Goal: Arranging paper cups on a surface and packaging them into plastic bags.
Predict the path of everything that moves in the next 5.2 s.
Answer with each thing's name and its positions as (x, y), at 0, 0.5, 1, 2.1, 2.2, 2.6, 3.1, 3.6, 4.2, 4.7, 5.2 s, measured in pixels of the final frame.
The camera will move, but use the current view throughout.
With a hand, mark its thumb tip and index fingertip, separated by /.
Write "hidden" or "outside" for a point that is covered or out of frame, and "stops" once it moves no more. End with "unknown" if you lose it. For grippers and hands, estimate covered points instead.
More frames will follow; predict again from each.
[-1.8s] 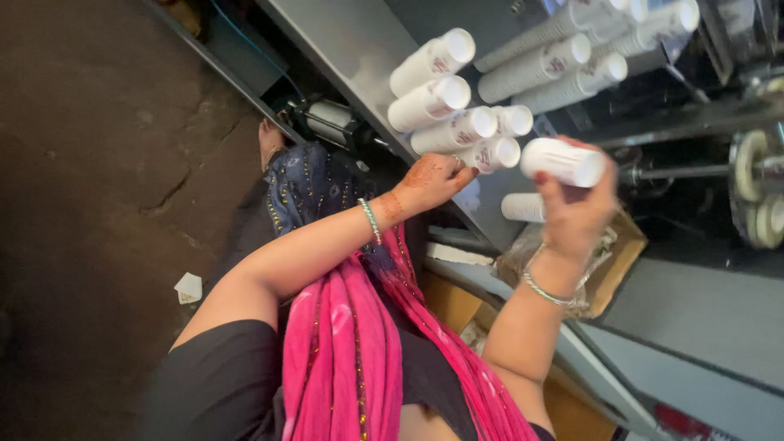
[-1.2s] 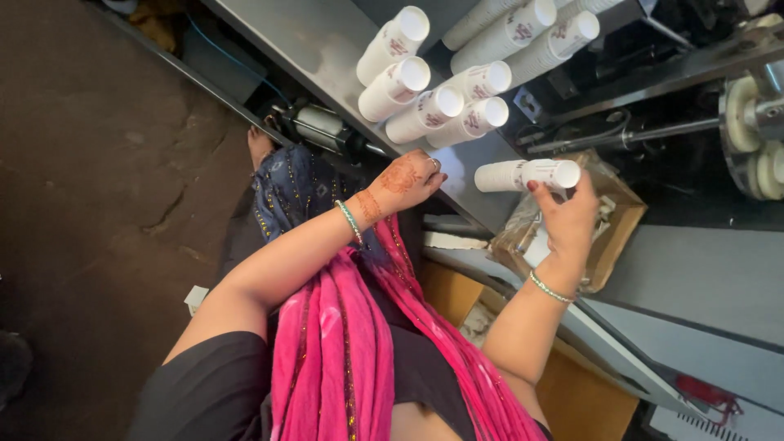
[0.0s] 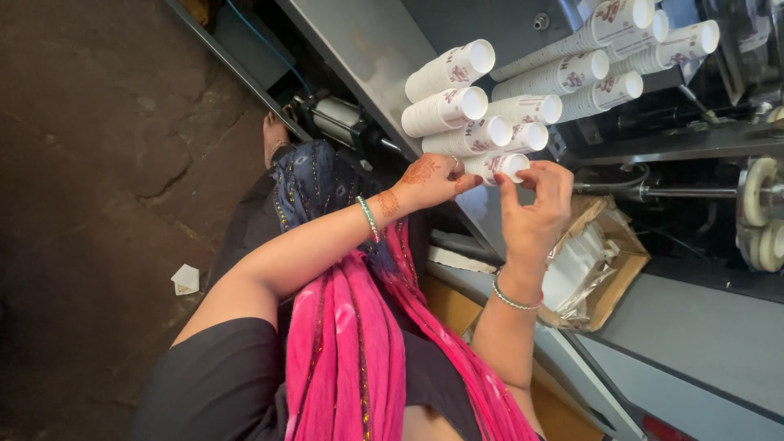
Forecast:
stack of white paper cups: (495, 168) (488, 170) (471, 158) stops
few nested paper cups: (514, 167) (557, 161) (610, 100) hidden hidden hidden hidden hidden hidden hidden hidden
stack of white paper cups: (598, 96) (598, 96) (580, 110) (545, 223) (528, 220) (549, 226) (507, 211) (523, 209) (530, 219) (539, 226) (549, 211)
left hand: (480, 182)/(456, 190) (471, 179)/(459, 186) (463, 201)/(443, 209) (515, 235)/(522, 201) (517, 239)/(522, 207) (515, 239)/(523, 206) (484, 224)/(497, 195) (484, 228)/(490, 192) (490, 229)/(493, 194) (486, 225)/(490, 197) (484, 225)/(489, 191)
right hand: (497, 178)/(519, 172) (554, 169)/(576, 179) (611, 105)/(628, 99) (547, 235)/(566, 211) (517, 233)/(541, 208) (542, 238)/(576, 215) (545, 212)/(569, 200) (516, 208)/(545, 199) (513, 224)/(551, 210) (524, 230)/(573, 217) (542, 213)/(580, 204)

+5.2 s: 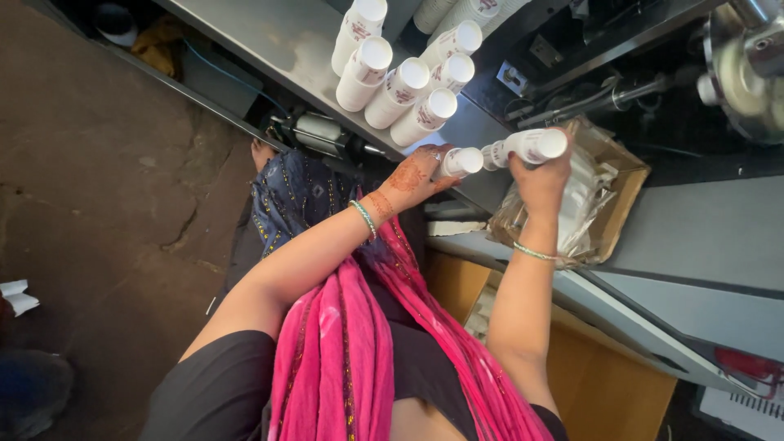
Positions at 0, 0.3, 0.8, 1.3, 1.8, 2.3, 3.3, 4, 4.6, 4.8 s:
stack of white paper cups: (521, 149) (513, 160) (474, 159) (445, 150) (447, 145) (464, 138) (433, 153) (459, 188) (482, 202) (483, 209)
left hand: (457, 183)/(452, 148) (457, 185)/(456, 155) (448, 182)/(452, 150) (404, 169)/(404, 168) (427, 163)/(415, 171) (427, 163)/(421, 173) (417, 167)/(418, 145) (447, 217)/(426, 181) (449, 225)/(444, 173) (458, 238)/(452, 183)
right hand: (512, 154)/(547, 132) (494, 169)/(527, 141) (479, 182)/(496, 152) (443, 161)/(466, 131) (437, 160)/(462, 129) (453, 149)/(484, 120) (404, 178)/(419, 161) (473, 203)/(476, 166) (505, 228)/(512, 172) (500, 237)/(507, 180)

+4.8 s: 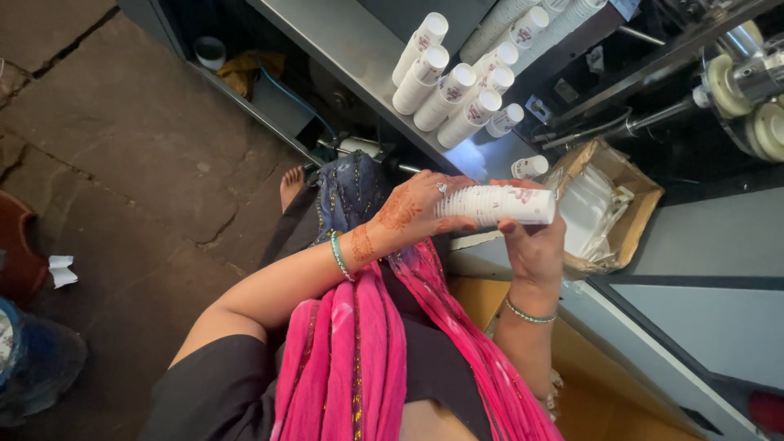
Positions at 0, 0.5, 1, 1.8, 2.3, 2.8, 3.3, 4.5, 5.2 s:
stack of white paper cups: (495, 205) (519, 212) (533, 214) (570, 219) (560, 219) (482, 191) (444, 148) (416, 127) (416, 127)
stack of white paper cups: hidden hidden hidden hidden hidden hidden hidden outside (410, 137)
left hand: (471, 229)/(470, 182) (468, 235)/(478, 193) (476, 242)/(476, 194) (488, 250)/(495, 201) (474, 240)/(481, 197) (430, 171)/(432, 173) (415, 169)/(412, 174) outside (424, 194)/(407, 156)
right hand: (509, 226)/(518, 183) (536, 239)/(542, 195) (524, 245)/(546, 203) (531, 254)/(563, 213) (530, 250)/(564, 210) (464, 208)/(489, 186) (439, 175)/(459, 152) (435, 179)/(442, 170) (440, 196)/(451, 175)

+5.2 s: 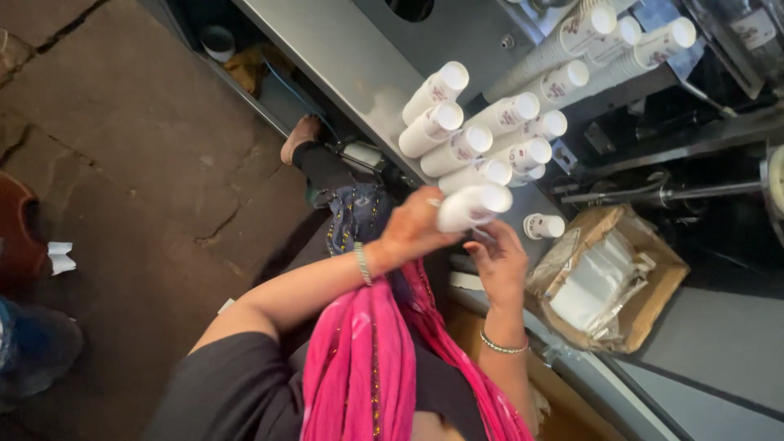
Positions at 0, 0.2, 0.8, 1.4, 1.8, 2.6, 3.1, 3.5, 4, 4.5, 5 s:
short stack of paper cups: (544, 227) (544, 227) (544, 227) (544, 227) (544, 227) (544, 227) (527, 225) (529, 237) outside outside outside
stack of white paper cups: (473, 207) (502, 216) (498, 209) (502, 218) (496, 220) (511, 188) (538, 197) stops
short stack of paper cups: hidden hidden hidden hidden (558, 191) (495, 229) (490, 221) (500, 222) (500, 229) stops
tall stack of paper cups: (635, 61) (635, 61) (635, 61) (635, 61) (635, 61) (635, 61) (635, 61) (635, 61) (635, 61) (635, 61) (646, 79)
left hand: (455, 235)/(443, 196) (466, 235)/(463, 213) (473, 216)/(461, 224) (484, 227)/(471, 240) (476, 238)/(455, 229) (479, 205)/(465, 203) (484, 233)/(481, 200) (494, 240)/(499, 214) stops
right hand: (472, 239)/(485, 219) (470, 228)/(498, 211) (480, 231)/(493, 211) (497, 230)/(521, 205) (541, 197)/(567, 181) (508, 246)/(525, 226) (525, 231)/(536, 226) (534, 238)/(553, 233) outside (726, 49)/(730, 37) (627, 89)/(648, 84)

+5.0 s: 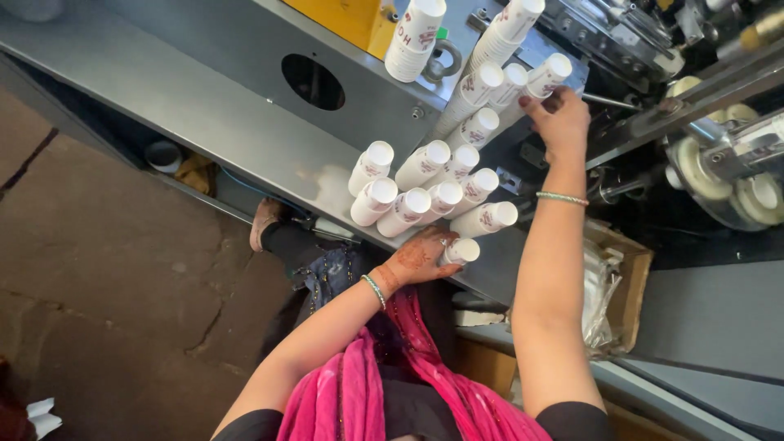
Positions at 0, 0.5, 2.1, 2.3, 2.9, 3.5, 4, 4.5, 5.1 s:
long stack of paper cups: hidden hidden outside outside (597, 208) (455, 278) (571, 210) (501, 226) (467, 206)
tall stack of paper cups: (534, 88) (526, 91) (511, 114) stops
left hand: (459, 269)/(458, 238) (459, 266)/(457, 235) (455, 265)/(454, 236) (458, 264)/(454, 233) (457, 261)/(451, 233) (415, 212)/(430, 216) (488, 249)/(487, 210) (453, 258)/(450, 228) (400, 239)/(392, 242)
right hand: (523, 100)/(542, 89) (485, 131)/(503, 113) outside unknown

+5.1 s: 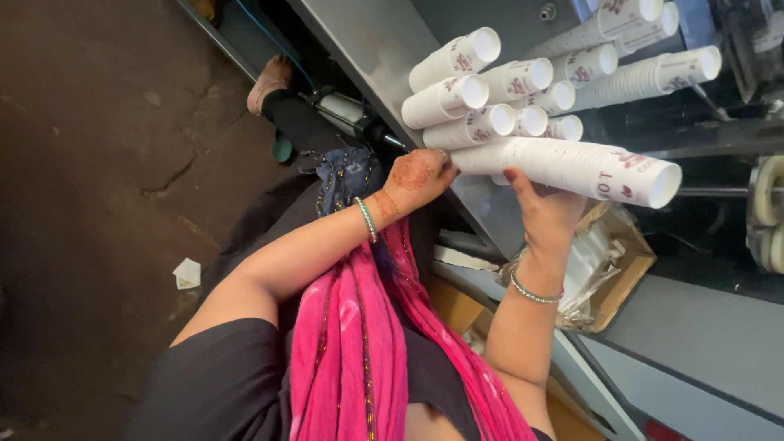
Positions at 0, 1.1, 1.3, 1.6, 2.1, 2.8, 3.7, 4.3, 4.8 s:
long stack of paper cups: (564, 168) (527, 189) (520, 176) (524, 180) (538, 175) (513, 183) (540, 193) stops
tall stack of paper cups: (643, 77) (643, 77) (643, 77) (643, 77) (643, 77) (643, 77) (691, 79) (542, 255) (488, 279)
left hand: (459, 172)/(446, 171) (449, 183)/(436, 187) (456, 178)/(442, 184) (481, 185)/(458, 191) (498, 184)/(482, 196) (469, 201)/(465, 199) (436, 196)/(434, 195) (523, 288)/(516, 255) (470, 309)/(459, 288)
right hand: (506, 172)/(547, 146) (479, 195)/(507, 182) (467, 184)/(493, 177) (488, 195)/(509, 186) (511, 182)/(560, 177) (481, 191)/(511, 183) (624, 101)/(660, 82) (484, 283)/(509, 267) (528, 266)/(523, 242)

